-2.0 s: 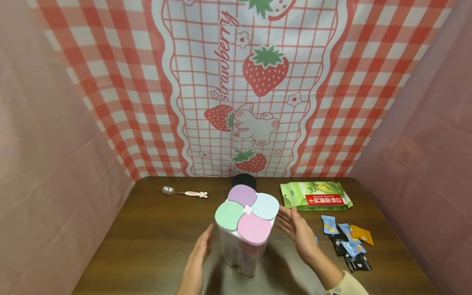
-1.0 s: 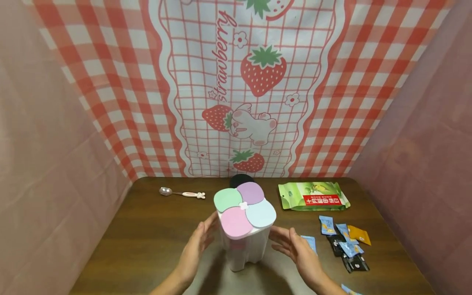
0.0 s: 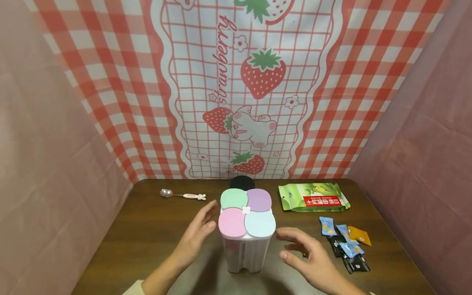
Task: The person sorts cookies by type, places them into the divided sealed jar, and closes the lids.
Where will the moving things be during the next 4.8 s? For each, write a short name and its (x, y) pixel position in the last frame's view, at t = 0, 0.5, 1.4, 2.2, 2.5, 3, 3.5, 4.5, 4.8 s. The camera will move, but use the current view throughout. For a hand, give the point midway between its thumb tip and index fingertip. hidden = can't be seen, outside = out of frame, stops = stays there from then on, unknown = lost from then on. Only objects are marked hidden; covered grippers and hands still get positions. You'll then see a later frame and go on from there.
left hand: (216, 211) (226, 208) (230, 210) (230, 209) (231, 209) (231, 209) (237, 198) (247, 209) (247, 210)
right hand: (278, 240) (270, 228) (268, 229) (269, 217) (264, 201) (258, 194) (259, 194) (269, 194) (299, 200)

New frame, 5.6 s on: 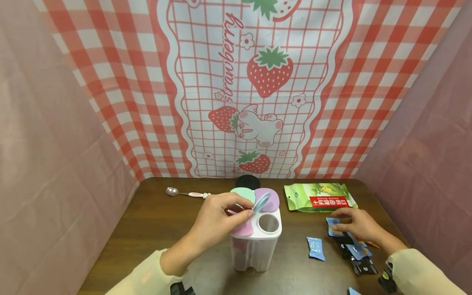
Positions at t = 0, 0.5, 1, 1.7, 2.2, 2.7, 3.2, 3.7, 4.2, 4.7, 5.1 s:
blue cookie packet: (334, 227) (333, 227) (335, 229) (339, 226) (320, 206) (291, 204) (270, 216) (269, 224) (265, 228) hidden hidden
right hand: (330, 222) (329, 227) (329, 228) (333, 219) (320, 199) (294, 197) (274, 208) (268, 220) (266, 225) (269, 225) (287, 212)

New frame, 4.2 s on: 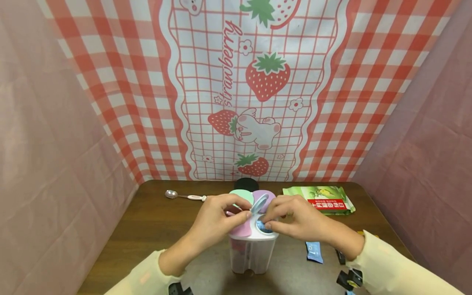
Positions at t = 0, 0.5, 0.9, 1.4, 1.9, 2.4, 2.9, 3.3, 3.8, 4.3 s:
orange cookie packet: (368, 240) (368, 240) (368, 240) (368, 240) (368, 240) (369, 239) (367, 239) (370, 240) (369, 228) (334, 208)
right hand: (263, 225) (266, 225) (284, 212) (328, 208) (355, 224) (368, 233) (368, 235) (371, 234) (368, 222) (334, 203)

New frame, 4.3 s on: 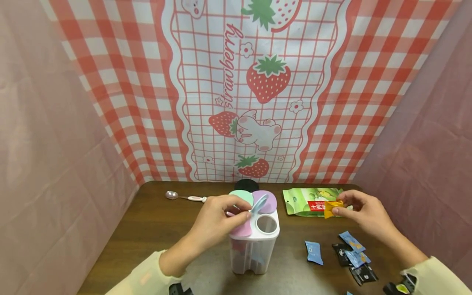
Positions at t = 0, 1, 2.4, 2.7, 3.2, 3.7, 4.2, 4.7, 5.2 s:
orange cookie packet: (333, 209) (273, 214) (263, 225) hidden hidden hidden hidden hidden hidden
right hand: (334, 204) (277, 210) (263, 226) (267, 224) (296, 213) (311, 228) (310, 240) (308, 246) (307, 248)

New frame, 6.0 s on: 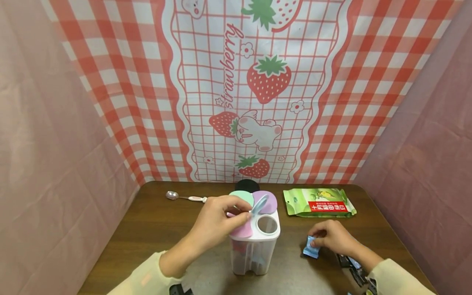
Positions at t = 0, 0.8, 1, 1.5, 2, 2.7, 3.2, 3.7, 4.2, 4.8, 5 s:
blue cookie packet: (312, 247) (291, 210) (281, 212) (268, 217) (267, 222) hidden hidden hidden hidden hidden hidden
right hand: (308, 239) (297, 202) (290, 203) (273, 210) (266, 217) (263, 226) (285, 213) (327, 210) (339, 227) (344, 235) (344, 237)

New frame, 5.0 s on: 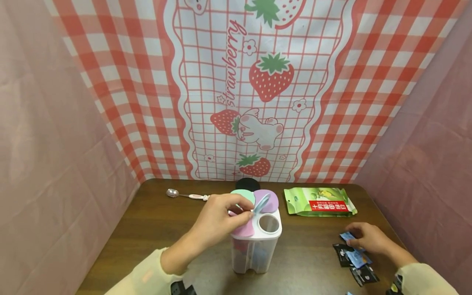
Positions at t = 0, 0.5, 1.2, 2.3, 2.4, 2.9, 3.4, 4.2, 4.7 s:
blue cookie packet: (350, 239) (352, 239) (355, 235) (296, 200) (290, 201) (270, 211) (270, 222) hidden hidden
right hand: (344, 236) (346, 237) (348, 227) (301, 197) (296, 199) (277, 209) (272, 220) (273, 224) (296, 214)

